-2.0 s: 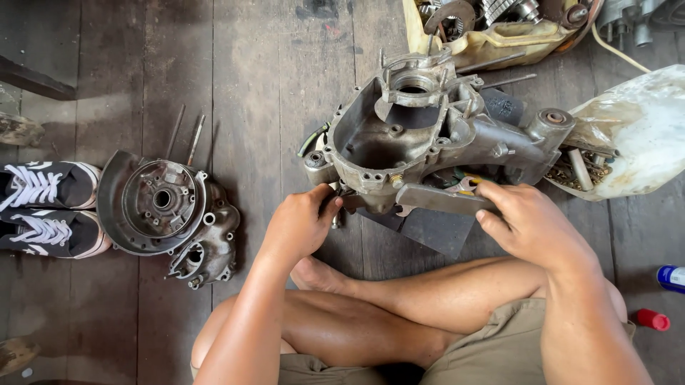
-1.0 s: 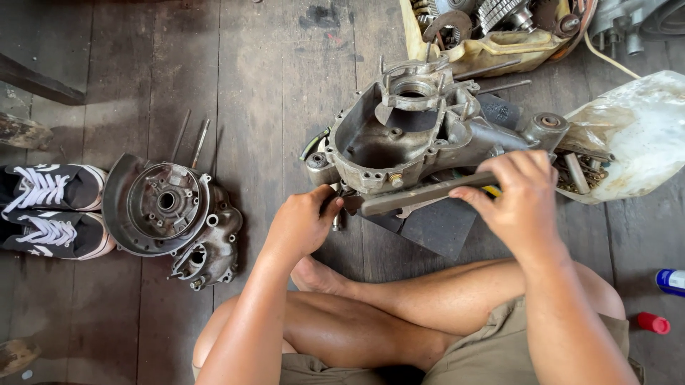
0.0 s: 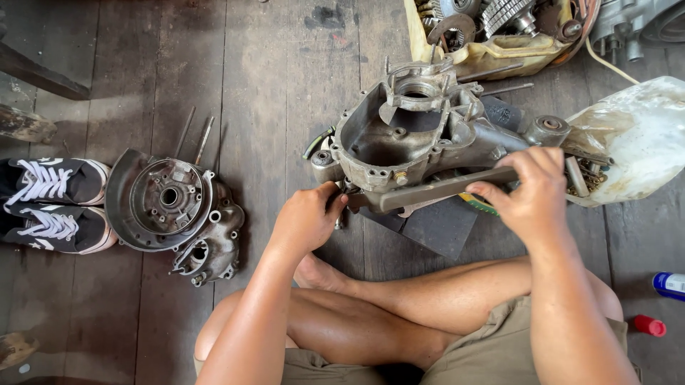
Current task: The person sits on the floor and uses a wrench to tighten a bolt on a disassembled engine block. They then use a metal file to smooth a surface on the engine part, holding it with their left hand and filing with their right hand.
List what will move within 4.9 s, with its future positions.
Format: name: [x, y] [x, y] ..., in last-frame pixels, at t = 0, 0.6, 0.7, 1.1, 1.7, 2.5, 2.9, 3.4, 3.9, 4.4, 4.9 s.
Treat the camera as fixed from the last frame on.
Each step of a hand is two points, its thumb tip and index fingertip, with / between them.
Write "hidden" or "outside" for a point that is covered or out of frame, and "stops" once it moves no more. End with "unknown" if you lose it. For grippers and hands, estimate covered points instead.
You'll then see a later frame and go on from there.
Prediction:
long flat metal file: [449, 187] [435, 193] [440, 193] [436, 193] [448, 190] [437, 193] [438, 193] [433, 192] [430, 194] [441, 189] [445, 189]
right hand: [464, 191]/[496, 170] [452, 196]/[485, 175] [456, 197]/[489, 174] [453, 196]/[485, 173] [462, 195]/[495, 171] [451, 192]/[481, 176] [455, 197]/[487, 175] [452, 193]/[484, 172] [449, 190]/[479, 174] [460, 192]/[493, 171] [461, 194]/[491, 169]

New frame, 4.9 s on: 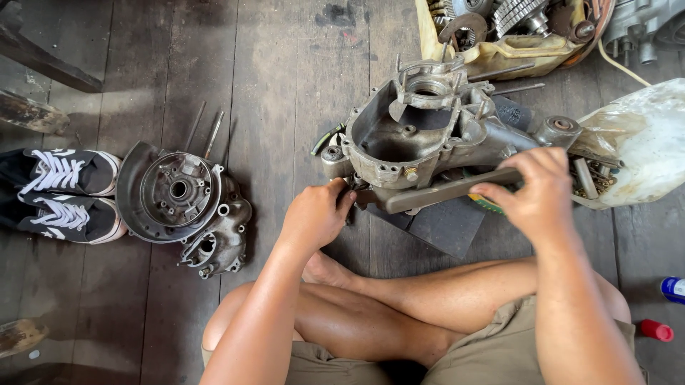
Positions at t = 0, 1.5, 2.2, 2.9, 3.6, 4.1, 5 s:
long flat metal file: [455, 189] [450, 194] [444, 196] [446, 198] [475, 188] [474, 188] [459, 192]
right hand: [471, 195]/[502, 171] [466, 199]/[501, 175] [461, 195]/[491, 177] [462, 201]/[495, 178] [486, 193]/[519, 173] [485, 192]/[521, 171] [474, 196]/[506, 173]

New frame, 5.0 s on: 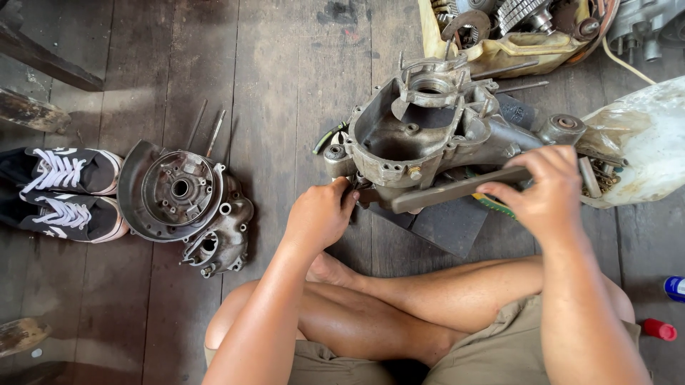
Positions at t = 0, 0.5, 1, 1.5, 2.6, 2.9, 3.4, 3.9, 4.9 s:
long flat metal file: [461, 188] [446, 194] [474, 186] [473, 186] [453, 190] [437, 196] stops
right hand: [476, 193]/[509, 169] [460, 192]/[492, 180] [486, 192]/[521, 169] [485, 191]/[518, 169] [469, 187]/[498, 174] [452, 191]/[482, 179] [452, 194]/[482, 182] stops

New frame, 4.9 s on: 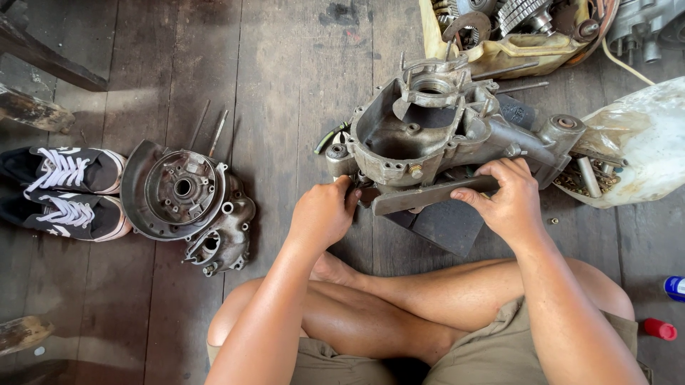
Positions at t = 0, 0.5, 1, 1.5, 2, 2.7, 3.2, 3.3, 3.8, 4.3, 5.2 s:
long flat metal file: [441, 192] [439, 195] [470, 185] [472, 183] [428, 197] [481, 178] [471, 184] [475, 181] [451, 189] [459, 188] [471, 181]
right hand: [451, 193]/[478, 182] [450, 194]/[477, 184] [483, 191]/[516, 170] [483, 189]/[517, 169] [464, 200]/[490, 188] [514, 173]/[522, 159] [483, 187]/[509, 168] [486, 184]/[515, 165] [461, 193]/[492, 174] [467, 201]/[502, 174] [479, 186]/[517, 164]

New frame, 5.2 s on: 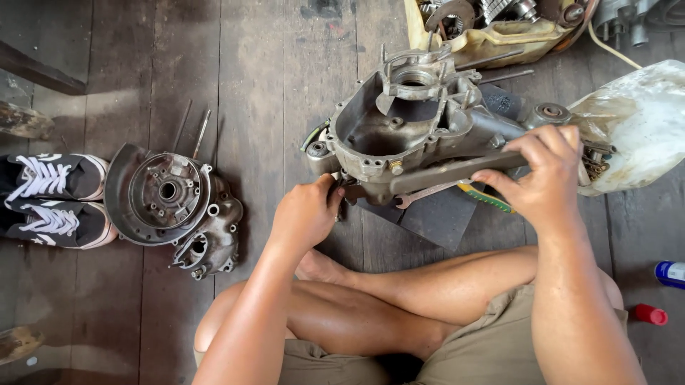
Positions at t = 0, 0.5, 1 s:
long flat metal file: [459, 171] [464, 163] [444, 172]
right hand: [467, 176]/[504, 152] [473, 169]/[513, 145] [457, 167]/[492, 147]

